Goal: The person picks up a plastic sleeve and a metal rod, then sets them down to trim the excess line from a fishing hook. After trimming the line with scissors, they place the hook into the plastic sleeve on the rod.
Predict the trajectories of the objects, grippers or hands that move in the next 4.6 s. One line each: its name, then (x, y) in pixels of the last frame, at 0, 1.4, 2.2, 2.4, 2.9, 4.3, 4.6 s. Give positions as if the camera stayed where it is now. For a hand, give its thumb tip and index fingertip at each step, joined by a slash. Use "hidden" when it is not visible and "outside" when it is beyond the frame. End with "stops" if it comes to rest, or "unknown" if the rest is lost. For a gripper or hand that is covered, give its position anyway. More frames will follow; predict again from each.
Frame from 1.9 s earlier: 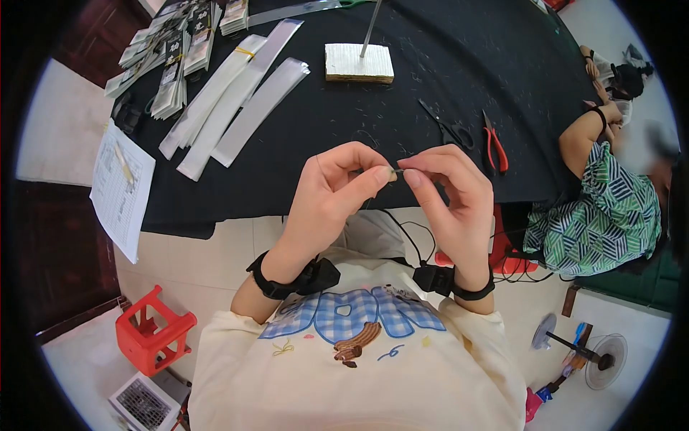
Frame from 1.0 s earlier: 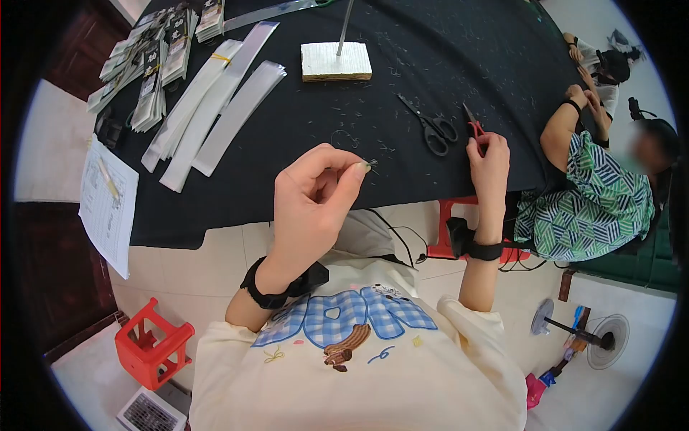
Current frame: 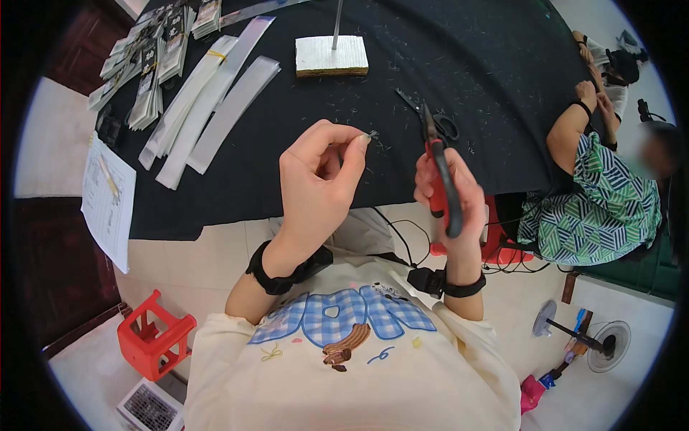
bunch of fishing hooks with line: (370, 136) (363, 144) (364, 144) (366, 145) (368, 142) (367, 152) (357, 147)
red-handled pliers: (437, 156) (382, 182) (381, 185) (383, 187) (383, 190) stops
left hand: (363, 144)/(363, 145) (353, 154)/(352, 155) (353, 158)/(352, 159) (356, 159)/(355, 159) (359, 154)/(357, 157) (359, 161)/(358, 167) unknown
right hand: (460, 170)/(429, 177) (379, 226)/(400, 216) (375, 224)/(400, 220) (377, 227)/(402, 223) (386, 229)/(390, 216) (369, 241)/(381, 220) (373, 235)/(388, 226)

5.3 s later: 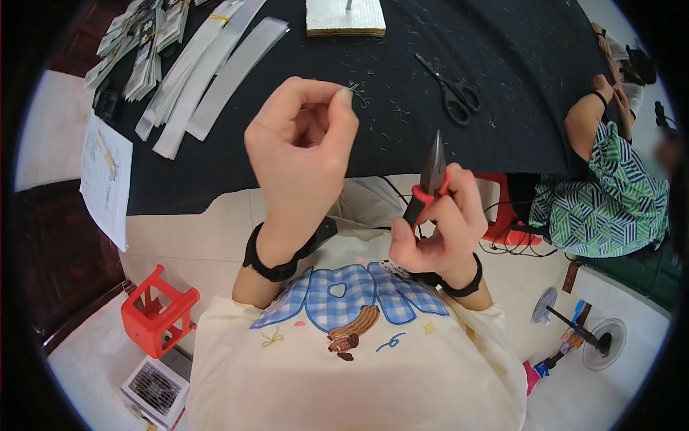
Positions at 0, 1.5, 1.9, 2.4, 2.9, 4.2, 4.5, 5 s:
bunch of fishing hooks with line: (352, 89) (382, 105) (380, 100) (388, 106) (390, 107) (388, 110) (384, 113) (372, 109)
red-handled pliers: (430, 187) (506, 95) (513, 99) (416, 160) (401, 155) (404, 158) (401, 159) (423, 158)
left hand: (352, 100)/(348, 104) (366, 106)/(376, 116) (371, 110)/(371, 115) (377, 110)/(376, 120) (379, 112)/(377, 119) (377, 124)/(373, 129) (373, 127)/(370, 131) (365, 123)/(361, 125)
right hand: (397, 211)/(420, 208) (499, 102)/(503, 107) (498, 112)/(499, 111) (377, 221)/(409, 185) (374, 212)/(403, 189) (391, 196)/(415, 191) (390, 201)/(414, 193) (402, 197)/(426, 188)

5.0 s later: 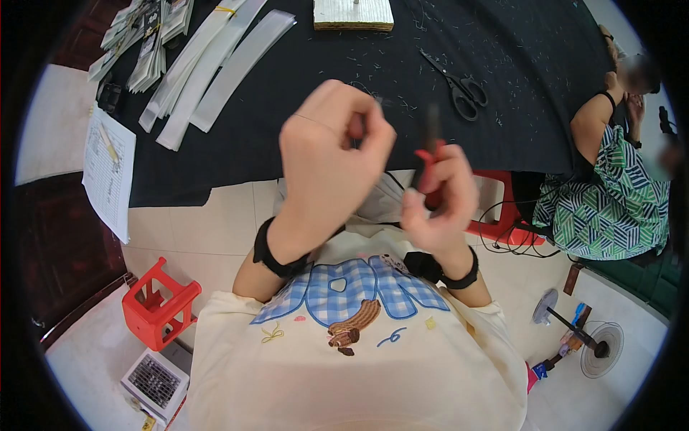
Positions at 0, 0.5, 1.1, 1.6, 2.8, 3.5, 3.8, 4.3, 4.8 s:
bunch of fishing hooks with line: (380, 102) (387, 109) (407, 133) (414, 145) (399, 120) (387, 103) (383, 99) (382, 92) (382, 92)
red-handled pliers: (431, 154) (515, 96) stops
black scissors: (455, 84) (455, 84) (455, 84) (455, 84) (455, 84) (457, 82) (479, 117) (440, 145) (432, 141)
left hand: (373, 117)/(369, 118) (372, 105)/(374, 115) (395, 128)/(396, 132) (402, 145)/(408, 144) (390, 132)/(389, 132) (372, 116)/(372, 115) (371, 108)/(373, 107) (374, 99)/(376, 101) (374, 102)/(374, 101)
right hand: (408, 192)/(433, 184) (506, 103)/(522, 99) (440, 133)/(431, 115) (420, 146)/(416, 131) (471, 92)/(469, 83) (467, 100)/(480, 91) (470, 133)/(482, 116) (439, 182)/(456, 141) (435, 178)/(454, 150)

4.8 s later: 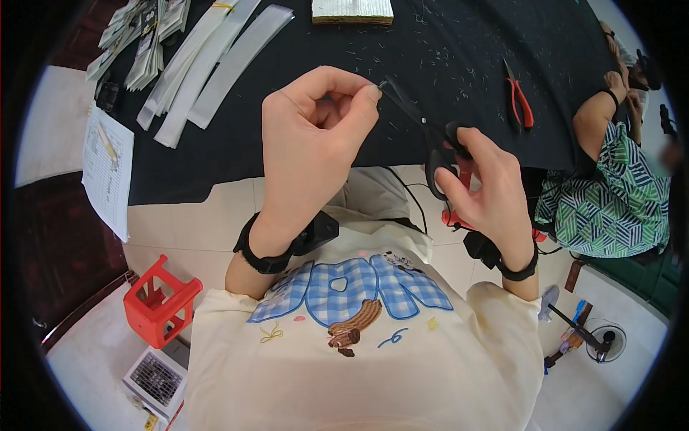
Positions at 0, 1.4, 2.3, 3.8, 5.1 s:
bunch of fishing hooks with line: (381, 85) (383, 90) (383, 95) (383, 100) (389, 102)
black scissors: (433, 135) (434, 141) (433, 146) (433, 145) (437, 150)
left hand: (373, 95)/(372, 94) (374, 102)/(372, 97) (375, 104)/(374, 101) (376, 110)/(375, 108) (373, 111)/(373, 116)
right hand: (436, 173)/(456, 145) (443, 177)/(462, 163) (440, 179)/(459, 164) (437, 185)/(455, 172) (446, 186)/(462, 160)

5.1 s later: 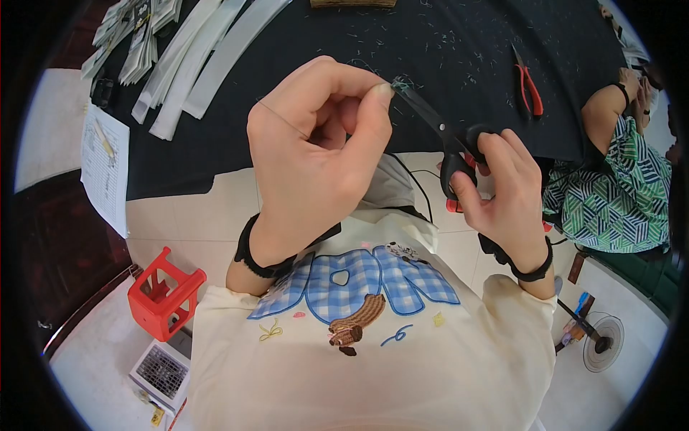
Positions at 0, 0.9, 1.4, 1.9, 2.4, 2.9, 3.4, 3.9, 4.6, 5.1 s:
right hand: (456, 176)/(474, 149) (459, 183)/(477, 164) (454, 183)/(472, 166) (451, 183)/(469, 159) (451, 184)/(472, 156) (451, 187)/(472, 170) (451, 189)/(473, 175) (450, 190)/(469, 174) (451, 186)/(468, 164) (448, 184)/(468, 160)

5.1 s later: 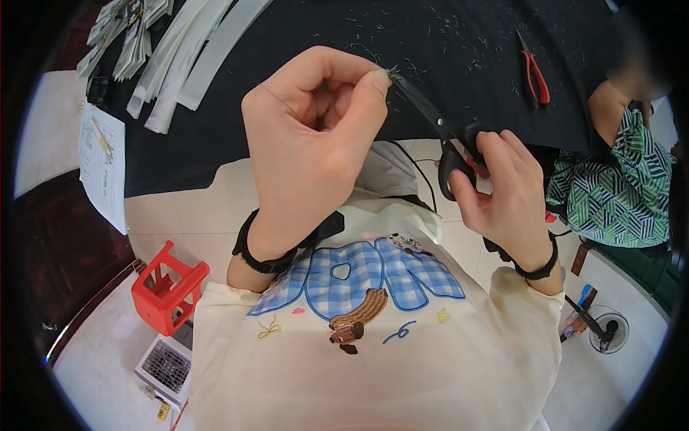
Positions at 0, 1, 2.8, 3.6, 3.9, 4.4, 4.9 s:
right hand: (454, 173)/(475, 148) (448, 178)/(468, 161) (445, 180)/(464, 163) (449, 172)/(470, 155) (455, 180)/(476, 156) (458, 181)/(480, 162) (454, 174)/(473, 159)

